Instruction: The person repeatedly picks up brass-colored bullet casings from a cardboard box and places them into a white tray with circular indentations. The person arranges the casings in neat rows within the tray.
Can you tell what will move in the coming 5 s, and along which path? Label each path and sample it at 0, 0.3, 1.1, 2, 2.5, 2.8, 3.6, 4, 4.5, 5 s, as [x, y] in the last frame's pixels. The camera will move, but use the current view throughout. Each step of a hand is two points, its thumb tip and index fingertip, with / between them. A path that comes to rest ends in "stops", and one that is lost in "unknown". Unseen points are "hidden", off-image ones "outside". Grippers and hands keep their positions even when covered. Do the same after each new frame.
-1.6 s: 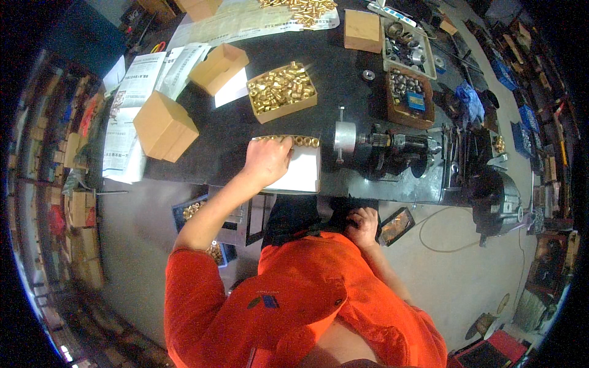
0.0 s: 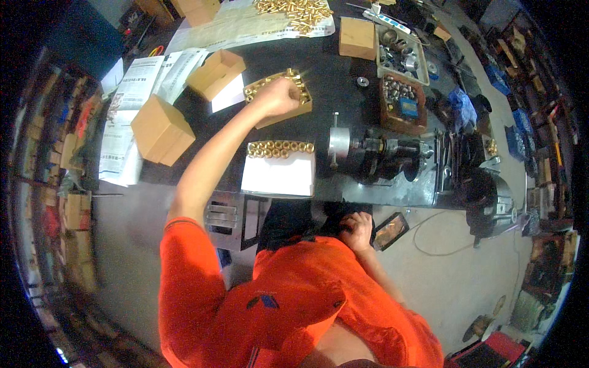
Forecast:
brass casing: hidden hidden hidden hidden hidden hidden [297, 168] [297, 166] [298, 155] [300, 154]
left hand: [293, 104]/[292, 101] [286, 157]/[288, 150] [294, 173]/[288, 169] [285, 161]/[286, 151] [300, 85]/[291, 82] [298, 88]/[291, 87] [294, 176]/[294, 169] [300, 174]/[296, 167] [296, 162]/[295, 154] [291, 108]/[288, 103]

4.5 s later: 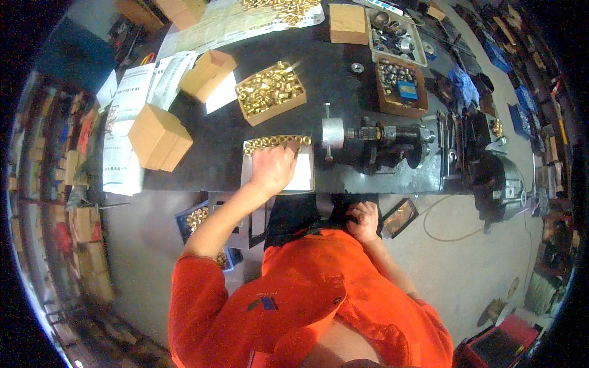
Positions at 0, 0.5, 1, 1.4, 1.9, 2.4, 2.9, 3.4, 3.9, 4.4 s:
brass casing: hidden hidden hidden [288, 117] [307, 153] stops
left hand: [295, 156]/[293, 148] [285, 102]/[282, 97] [289, 87]/[284, 84] [286, 124]/[282, 119] [307, 158]/[297, 158] [311, 157]/[305, 149] [267, 138]/[267, 132] [243, 163]/[247, 149] [253, 167]/[264, 150] [261, 166]/[273, 148]

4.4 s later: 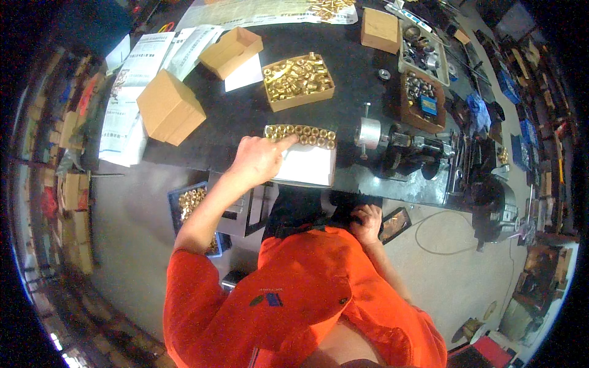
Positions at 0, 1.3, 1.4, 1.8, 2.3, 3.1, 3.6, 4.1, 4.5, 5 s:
left hand: [278, 153]/[293, 137] [330, 152]/[324, 147] [330, 152]/[326, 145] [330, 152]/[326, 146] [329, 150]/[326, 138] [286, 102]/[289, 94] [312, 69]/[312, 62] [310, 67]/[303, 60] [309, 68]/[309, 63] [306, 110]/[304, 102]

